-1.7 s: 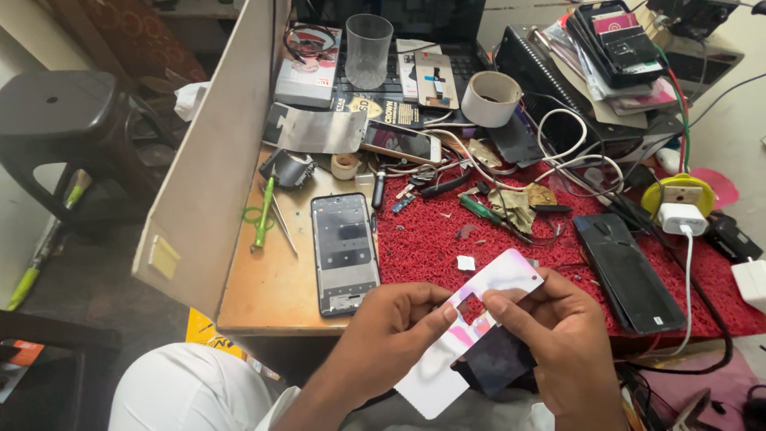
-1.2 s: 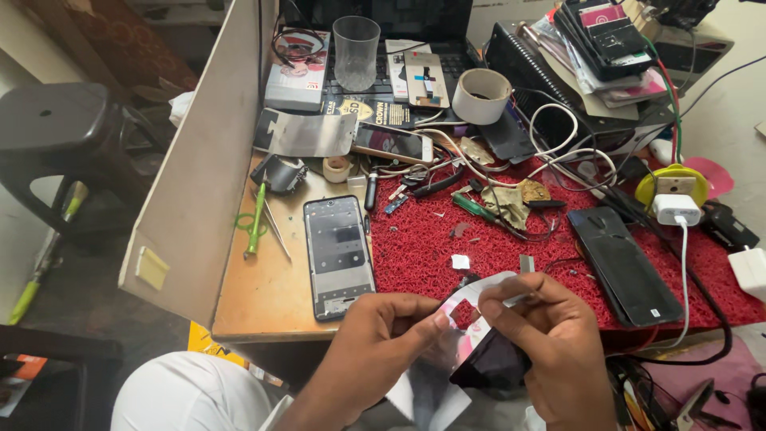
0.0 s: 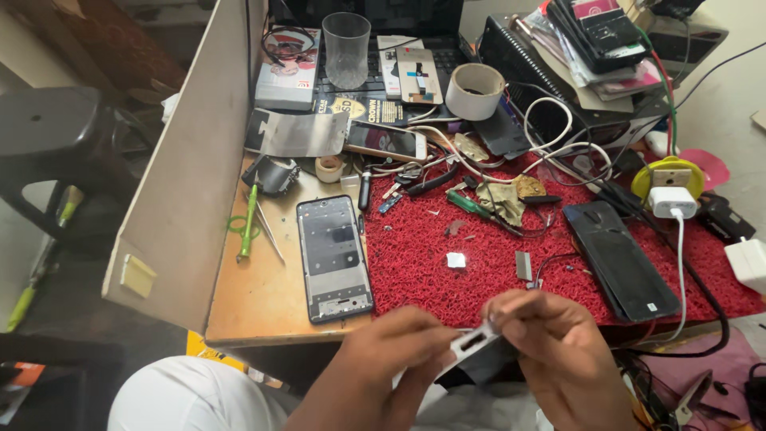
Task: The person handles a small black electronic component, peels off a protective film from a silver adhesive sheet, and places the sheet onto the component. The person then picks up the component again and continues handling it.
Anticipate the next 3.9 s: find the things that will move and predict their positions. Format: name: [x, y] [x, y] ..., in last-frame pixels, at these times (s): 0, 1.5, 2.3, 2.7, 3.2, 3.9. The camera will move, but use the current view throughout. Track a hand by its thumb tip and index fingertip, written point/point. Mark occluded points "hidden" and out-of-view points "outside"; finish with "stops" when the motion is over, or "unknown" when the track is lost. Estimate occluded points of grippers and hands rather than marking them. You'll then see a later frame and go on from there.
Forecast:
silver reflective adhesive sheet: [470, 344] [497, 430] [472, 297] [470, 288] [485, 291] [484, 284]
small black electronic component: [488, 363] outside [467, 273] [461, 266] stops
left hand: [451, 364]/[459, 343] outside [423, 299]/[420, 297] [430, 310]/[430, 302] [438, 310]/[452, 278] [439, 305]/[454, 267]
right hand: [513, 329]/[509, 318] outside/[564, 421] [502, 292]/[483, 289] [517, 296]/[487, 278] [496, 316]/[495, 288] [488, 314]/[484, 294]

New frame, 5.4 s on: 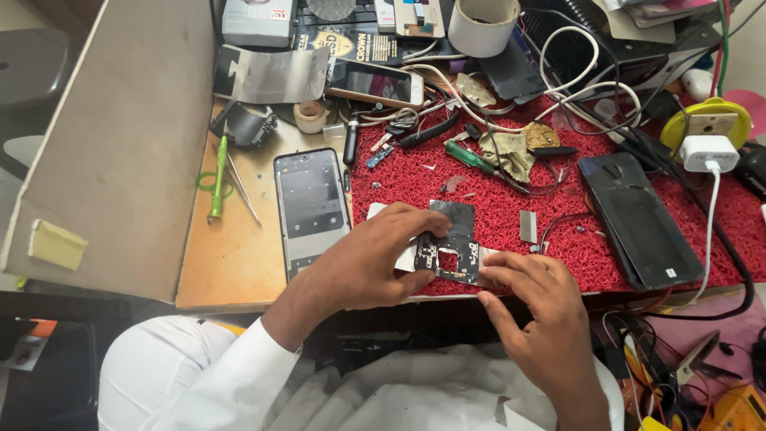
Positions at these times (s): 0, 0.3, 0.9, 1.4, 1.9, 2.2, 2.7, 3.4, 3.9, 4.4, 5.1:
silver reflective adhesive sheet: [449, 248] [449, 251] [448, 253] [446, 255] [449, 258] [442, 254] [436, 252] [431, 246] [436, 244] [420, 242] [417, 243]
small black electronic component: [451, 244] [451, 246] [452, 247] [450, 249] [449, 248] [443, 243] [437, 241] stops
small grey razor blade: [528, 226] [528, 226] [528, 226] [528, 226] [528, 226] [526, 223] [523, 217] [502, 217] [486, 217] [443, 238] hidden
left hand: [427, 280]/[446, 227] [427, 282]/[446, 232] [429, 285]/[449, 231] [427, 285]/[446, 231] [426, 283]/[446, 223] [422, 279]/[440, 216] [419, 278]/[437, 217] [420, 273]/[435, 208] [423, 270]/[438, 207] [425, 273]/[438, 192] [425, 270]/[437, 188]
right hand: [482, 297]/[485, 272] [485, 299]/[485, 272] [487, 296]/[489, 285] [484, 296]/[485, 280] [526, 232]/[536, 223] [518, 216]/[531, 211] [525, 226]/[530, 215] [490, 229]/[490, 217] [501, 238]/[500, 222] [469, 252]/[447, 228] [460, 252]/[440, 239]

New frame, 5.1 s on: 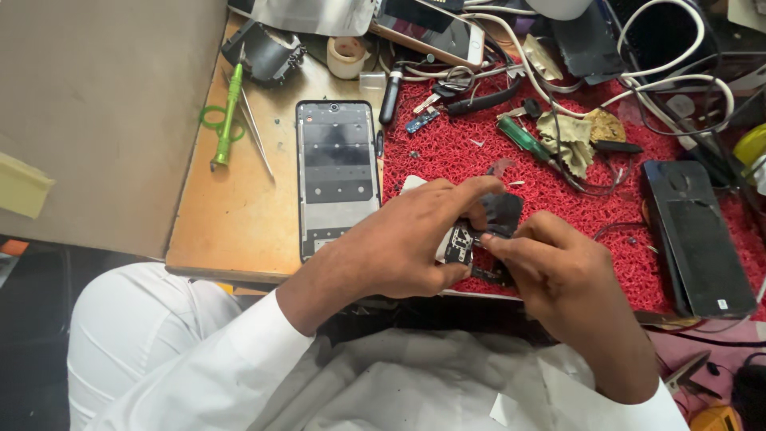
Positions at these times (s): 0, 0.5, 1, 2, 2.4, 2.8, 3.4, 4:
silver reflective adhesive sheet: [461, 243] [455, 243] [455, 242] [455, 236] [461, 228] [455, 212] [449, 212] [491, 232]
small black electronic component: [486, 241] [484, 242] [484, 240] [479, 239] [487, 229] [489, 209] [482, 211] [501, 179]
left hand: [463, 274]/[499, 182] [460, 276]/[493, 187] [460, 275]/[492, 199] [460, 274]/[492, 194] [463, 268]/[495, 186] [464, 252]/[490, 179] [459, 250]/[484, 180] [474, 182]/[478, 169]
right hand: [505, 259]/[486, 241] [498, 258]/[482, 240] [513, 268]/[484, 242] [509, 264]/[477, 236] [512, 263]/[482, 231] [520, 279]/[492, 233] [520, 273]/[488, 228] [587, 218]/[598, 203]

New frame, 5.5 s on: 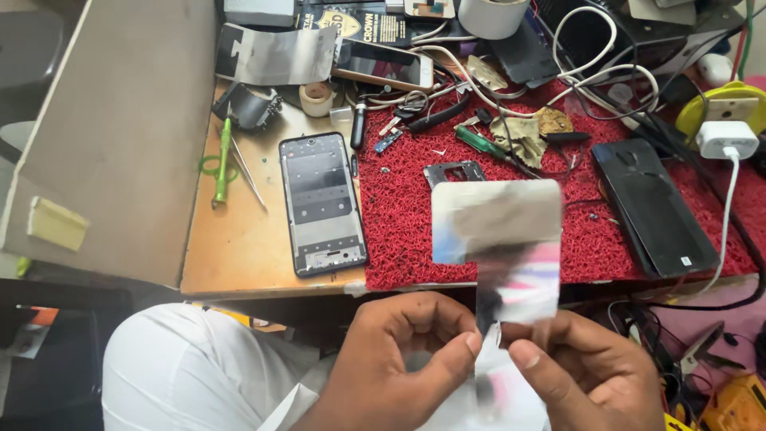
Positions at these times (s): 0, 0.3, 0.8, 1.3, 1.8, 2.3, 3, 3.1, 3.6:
silver reflective adhesive sheet: [509, 293] [531, 355] [541, 331] [524, 339] [537, 333] [543, 337] [558, 340] [560, 338] [539, 298]
left hand: [476, 347]/[476, 343] [486, 381]/[479, 378] [497, 387]/[489, 386] [500, 386]/[485, 382] [504, 382]/[490, 377] [505, 396]/[494, 384] [511, 408]/[503, 396] [511, 404]/[504, 396] [510, 366]/[503, 371]
right hand: [527, 357]/[518, 335] [523, 379]/[522, 336] [539, 395]/[519, 361] [531, 395]/[511, 351] [527, 395]/[526, 363] [536, 406]/[532, 379] [544, 417]/[550, 383] [546, 419]/[555, 375] [557, 406]/[532, 346]

